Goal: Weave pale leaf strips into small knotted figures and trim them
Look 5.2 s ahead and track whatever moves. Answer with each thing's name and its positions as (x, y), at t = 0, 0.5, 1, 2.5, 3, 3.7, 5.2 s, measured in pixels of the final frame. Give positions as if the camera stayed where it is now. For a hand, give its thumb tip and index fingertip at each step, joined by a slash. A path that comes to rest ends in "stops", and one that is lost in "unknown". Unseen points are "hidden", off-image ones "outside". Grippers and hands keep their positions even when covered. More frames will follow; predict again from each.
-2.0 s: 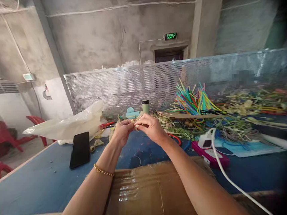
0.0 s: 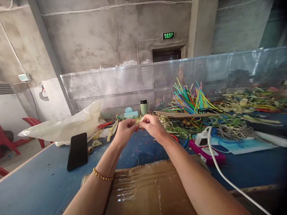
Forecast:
left hand: (142, 125)/(141, 125) (138, 123)/(137, 123) (139, 122)/(138, 123) (138, 123)/(136, 124) (139, 122)/(135, 120) stops
right hand: (140, 124)/(141, 124) (137, 123)/(139, 123) (137, 121)/(139, 122) (137, 119)/(136, 121) (138, 119)/(137, 121) (140, 122)/(140, 125) (140, 119)/(140, 123)

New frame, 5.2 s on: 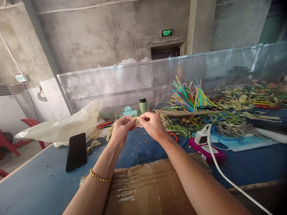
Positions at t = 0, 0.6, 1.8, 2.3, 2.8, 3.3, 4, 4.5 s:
pale leaf strip knotted figure: (136, 121) (136, 122) (135, 122) (136, 122) (141, 126) (139, 122) (138, 121) (137, 123)
left hand: (137, 121)/(134, 121) (137, 120)/(135, 121) (137, 121)/(132, 120) (141, 124)/(137, 124) (145, 130)/(142, 130) (141, 123)/(139, 123) (140, 122)/(137, 122) (141, 121)/(139, 125)
right hand: (139, 118)/(139, 122) (140, 121)/(139, 124) (138, 120)/(138, 122) (137, 119)/(138, 118) (139, 120)/(139, 121) (140, 115)/(146, 123) (139, 118)/(139, 121) (138, 120)/(141, 123)

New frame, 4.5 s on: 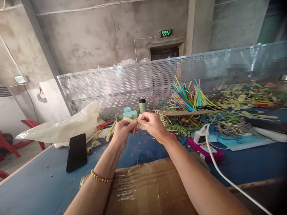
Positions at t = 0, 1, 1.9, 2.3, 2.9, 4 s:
left hand: (140, 121)/(138, 125) (136, 118)/(136, 123) (132, 115)/(127, 122) (136, 117)/(130, 124) (135, 118)/(132, 125) (136, 115)/(131, 124)
right hand: (138, 120)/(140, 124) (134, 123)/(137, 127) (133, 124)/(135, 128) (130, 124)/(136, 127) (130, 125)/(136, 127) (134, 118)/(138, 122)

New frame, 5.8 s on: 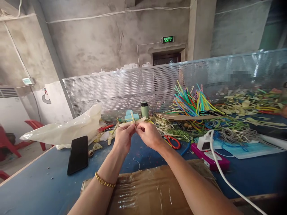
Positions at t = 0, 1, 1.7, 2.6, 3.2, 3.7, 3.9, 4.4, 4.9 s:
pale leaf strip knotted figure: (135, 123) (139, 127) (141, 127) (141, 128) (142, 128) (143, 131) (143, 132) (141, 128) (139, 125)
left hand: (138, 123)/(138, 124) (146, 127)/(145, 130) (148, 130)/(148, 132) (148, 134)/(147, 135) (147, 135)/(145, 137) (148, 137)/(147, 136) (150, 137)/(147, 139) (143, 131)/(142, 127) (140, 130)/(140, 121)
right hand: (137, 129)/(138, 134) (141, 123)/(144, 127) (142, 122)/(145, 127) (141, 129)/(143, 132) (140, 128)/(142, 130) (141, 126)/(143, 128) (140, 126)/(141, 129) (141, 123)/(142, 128) (136, 127)/(138, 132)

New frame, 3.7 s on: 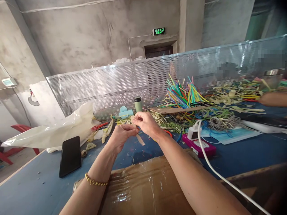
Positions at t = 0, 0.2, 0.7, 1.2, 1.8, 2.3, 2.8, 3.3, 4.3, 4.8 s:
pale leaf strip knotted figure: (135, 126) (134, 127) (132, 123) (130, 121) (130, 122) (128, 121) (128, 120) (128, 119) (131, 122) (133, 123)
left hand: (140, 132)/(138, 131) (141, 131)/(139, 134) (134, 126)/(134, 123) (131, 125)/(131, 117) (132, 122)/(133, 124) (129, 120)/(129, 123) (132, 120)/(131, 124) (130, 118)/(131, 123) (137, 123)/(133, 131) (134, 127)/(133, 128)
right hand: (133, 121)/(135, 123) (132, 122)/(133, 125) (133, 118)/(134, 123) (127, 123)/(130, 127) (132, 119)/(131, 120) (130, 121)/(132, 123) (129, 122)/(131, 125) (130, 116)/(133, 123) (130, 119)/(134, 122) (137, 112)/(136, 116)

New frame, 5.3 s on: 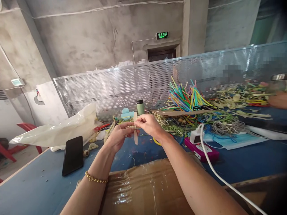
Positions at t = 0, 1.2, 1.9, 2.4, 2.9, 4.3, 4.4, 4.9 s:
pale leaf strip knotted figure: (135, 127) (135, 127) (134, 126) (135, 126) (130, 123) (127, 122) (129, 122) (127, 123)
left hand: (137, 128)/(139, 126) (139, 128)/(139, 130) (140, 130)/(141, 131) (138, 128)/(139, 129) (133, 124)/(135, 121) (129, 121)/(129, 123) (132, 122)/(131, 123) (132, 124)/(127, 126)
right hand: (135, 123)/(136, 125) (133, 122)/(135, 124) (134, 123)/(136, 126) (134, 121)/(136, 125) (132, 123)/(132, 126) (129, 125)/(133, 131) (130, 126)/(133, 133) (129, 130)/(136, 134)

